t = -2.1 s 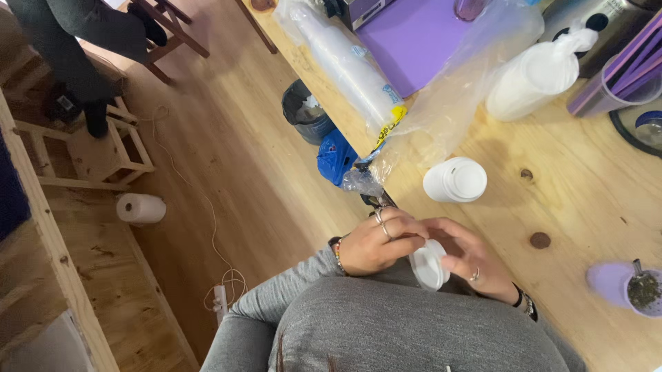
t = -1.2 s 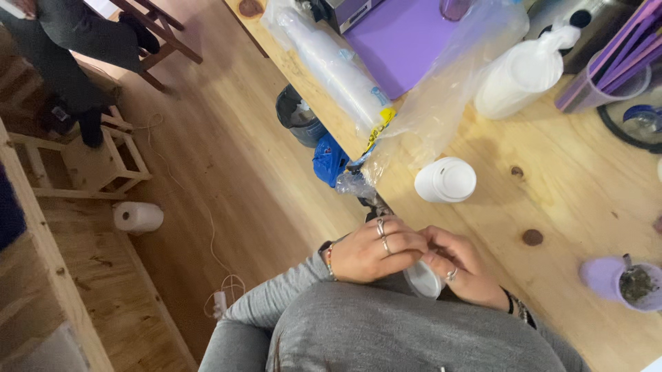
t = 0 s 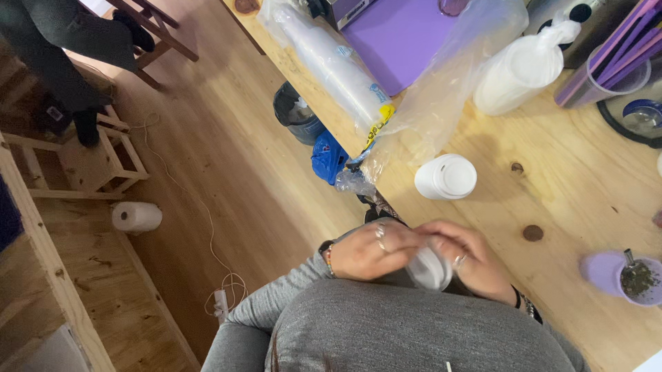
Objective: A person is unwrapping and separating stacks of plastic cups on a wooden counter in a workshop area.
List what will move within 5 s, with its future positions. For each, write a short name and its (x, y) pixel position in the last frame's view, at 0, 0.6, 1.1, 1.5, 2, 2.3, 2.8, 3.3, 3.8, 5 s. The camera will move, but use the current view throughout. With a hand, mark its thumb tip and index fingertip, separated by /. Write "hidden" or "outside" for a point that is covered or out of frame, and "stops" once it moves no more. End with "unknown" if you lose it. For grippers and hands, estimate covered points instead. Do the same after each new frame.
white plastic lid: (435, 267) (435, 271) (467, 178) (462, 175) (456, 175) (456, 175) (446, 179) (446, 179) (446, 179) hidden
nested white plastic lids: (425, 269) (393, 233) (402, 246) (399, 238) (395, 232) (394, 234) (392, 248) (399, 258) (391, 228) (476, 178)
left hand: (415, 254)/(418, 256) (371, 213)/(371, 215) (356, 227)/(382, 229) (369, 245)/(379, 236) (369, 237)/(378, 233) (370, 237)/(377, 236) (352, 259)/(360, 250) (371, 276)/(359, 271) (391, 253)/(384, 240) (304, 226)/(299, 218)
right hand: (436, 238)/(417, 237) (439, 315)/(414, 249) (446, 201)/(480, 161) (441, 197)/(475, 163) (434, 196)/(475, 165) (432, 194)/(475, 165) (452, 252)/(467, 200) (431, 268)/(425, 245) (425, 250)/(415, 230) (478, 203)/(483, 171)

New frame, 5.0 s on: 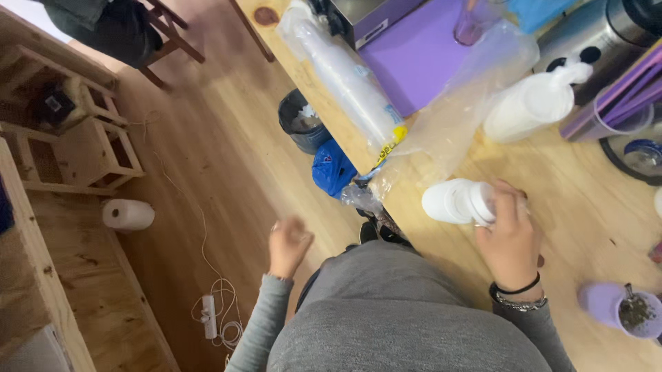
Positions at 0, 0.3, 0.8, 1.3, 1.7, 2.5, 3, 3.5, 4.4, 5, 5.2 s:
stack of white plastic lids: (451, 202) (449, 201) (457, 199) (460, 198) (459, 201) (449, 201) (442, 246) (455, 212) (479, 190) (478, 173) (459, 168)
nested white plastic lids: (483, 204) (468, 201) (467, 199) (466, 199) (463, 202) hidden hidden hidden hidden hidden hidden
translucent plastic bag: (460, 109) (460, 109) (460, 109) (460, 109) (460, 109) (455, 109) (466, 121) (446, 123) (481, 120) (475, 118) (457, 156)
left hand: (307, 239)/(303, 231) (408, 229)/(423, 194) (457, 228)/(459, 182) (462, 230)/(464, 182) (456, 229)/(464, 182) (403, 174)/(407, 168) (421, 186)/(455, 167) (433, 218)/(469, 214) (465, 239)/(502, 231) (470, 234)/(464, 220) (481, 264)/(474, 261)
right hand: (484, 228)/(491, 197) (457, 224)/(480, 209) (454, 221)/(480, 191) (451, 221)/(471, 189) (448, 225)/(463, 191) (432, 238)/(469, 185) (456, 275)/(436, 222) (468, 228)/(452, 213) (476, 229)/(503, 217) (496, 204)/(488, 202) (486, 199)/(470, 199)

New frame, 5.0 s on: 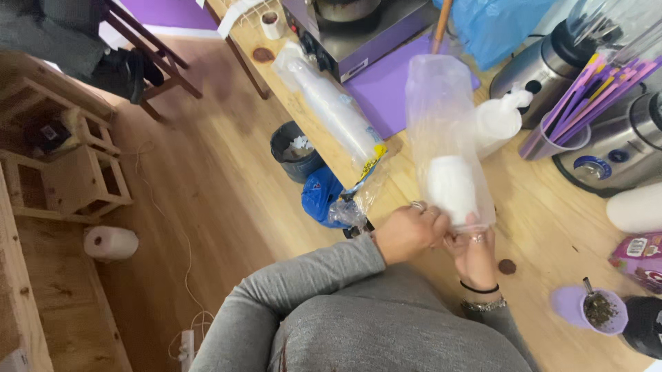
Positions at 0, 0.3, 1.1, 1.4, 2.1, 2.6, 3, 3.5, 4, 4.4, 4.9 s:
stack of white plastic lids: (452, 189) (437, 187) (406, 188) (383, 230) (334, 225) (359, 267) (375, 262) (393, 255) (441, 187) (415, 239) (420, 242)
translucent plastic bag: (448, 145) (434, 180) (441, 220) (444, 258) (346, 139) (424, 270) (467, 184) (436, 244) (435, 185) (417, 231) (426, 231)
left hand: (447, 241)/(442, 229) (459, 269)/(452, 267) (346, 200)/(350, 138) (356, 257)/(378, 200) (330, 246)/(331, 194) (389, 263)/(406, 235) (424, 274)/(434, 250) (407, 239)/(425, 221) (416, 166)/(424, 155) (428, 201)/(432, 198) (432, 222)/(422, 187)
right hand: (469, 217)/(463, 216) (461, 215)/(448, 217) (421, 224)/(411, 213) (404, 248)/(399, 222) (493, 260)/(476, 239) (404, 244)/(396, 240) (436, 259)/(434, 235) (472, 253)/(453, 240) (393, 222)/(393, 221) (435, 217)/(422, 229) (438, 221)/(442, 220)

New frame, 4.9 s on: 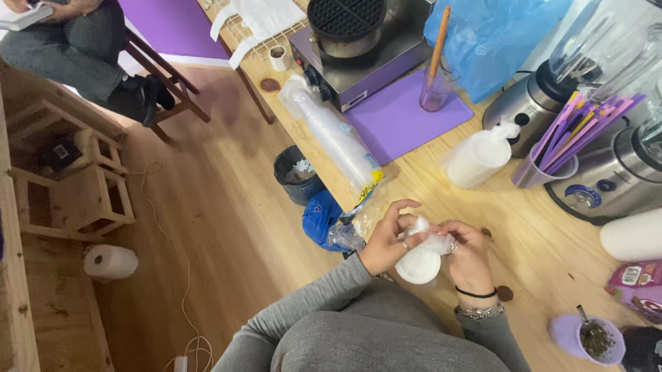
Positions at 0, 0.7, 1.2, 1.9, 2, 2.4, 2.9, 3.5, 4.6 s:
stack of white plastic lids: (418, 262) (404, 264) (427, 268) (420, 264) (417, 265) (413, 264) (437, 193) (443, 175) (446, 174)
translucent plastic bag: (424, 251) (410, 256) (430, 260) (418, 259) (414, 260) (411, 257) (439, 185) (445, 165) (448, 166)
clear plastic sleeve with yellow label: (352, 160) (352, 160) (352, 160) (352, 160) (352, 160) (352, 160) (354, 164) (353, 162) (350, 186)
left hand: (429, 243)/(420, 208) (422, 246)/(427, 228) (423, 250)/(437, 235) (413, 237)/(416, 235) (405, 238)/(415, 231) (397, 218)/(402, 220) (339, 235)/(336, 218) (346, 242)/(350, 230) (403, 278)/(410, 233)
right hand: (436, 242)/(440, 241) (427, 252)/(427, 238) (435, 243)/(445, 245) (407, 281)/(420, 240) (409, 280)/(417, 241) (407, 283)/(408, 244) (422, 210)/(440, 170) (429, 199)/(449, 154) (408, 263)/(406, 249)

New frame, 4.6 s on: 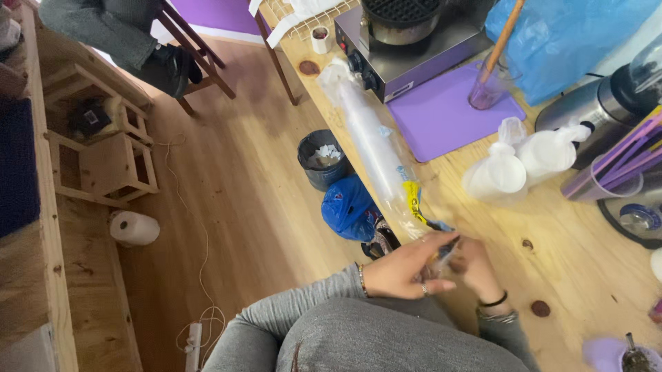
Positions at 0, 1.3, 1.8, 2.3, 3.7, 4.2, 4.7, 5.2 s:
stack of clear plastic cups: (376, 147) (394, 174) (435, 186) (494, 253) (435, 183) (415, 241) (428, 263) (437, 280)
clear plastic sleeve with yellow label: (391, 181) (413, 199) (442, 190) (343, 108) (389, 127) stops
left hand: (452, 287)/(462, 241) (345, 114)/(341, 117) (325, 70)/(327, 79) (267, 77)/(260, 65) (414, 157)/(423, 143) (430, 214)/(444, 218) (458, 250)/(463, 266) (460, 286)/(473, 273)
right hand: (442, 265)/(441, 251) (423, 226)/(424, 224) (495, 264)/(482, 239) (543, 318)/(548, 307) (455, 306)/(450, 292) (523, 268)/(501, 259) (527, 273)/(517, 240) (540, 318)/(540, 263)

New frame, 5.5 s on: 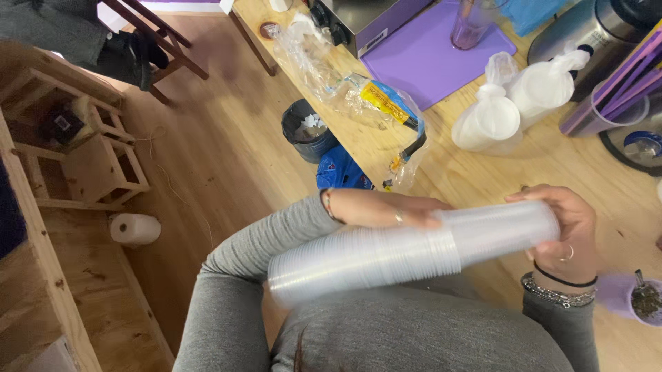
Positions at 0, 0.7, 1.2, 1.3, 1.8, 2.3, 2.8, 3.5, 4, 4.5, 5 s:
stack of clear plastic cups: (411, 251) (407, 235) (385, 144) (372, 171) (379, 241) (373, 251) (365, 250) (354, 247) (370, 253) stops
single clear plastic cup: hidden hidden hidden hidden hidden (449, 217) (511, 200) (497, 198) stops
left hand: (434, 228)/(459, 228) (289, 177)/(316, 194) (374, 76)/(382, 31) (405, 87)/(416, 68) (423, 199)/(450, 176) (415, 230)/(447, 196) (402, 216)/(432, 194) (386, 201)/(406, 192) (405, 235)/(439, 190) (414, 233)/(439, 187) (421, 231)/(446, 194)
right hand: (539, 253)/(527, 204) (495, 262)/(489, 235) (384, 259)/(381, 240) (362, 265)/(351, 249) (503, 230)/(502, 220) (487, 229)/(481, 233) (576, 210)/(563, 214) (523, 215)/(521, 207) (477, 228)/(470, 229) (475, 234)/(466, 230) (468, 233)/(470, 228)

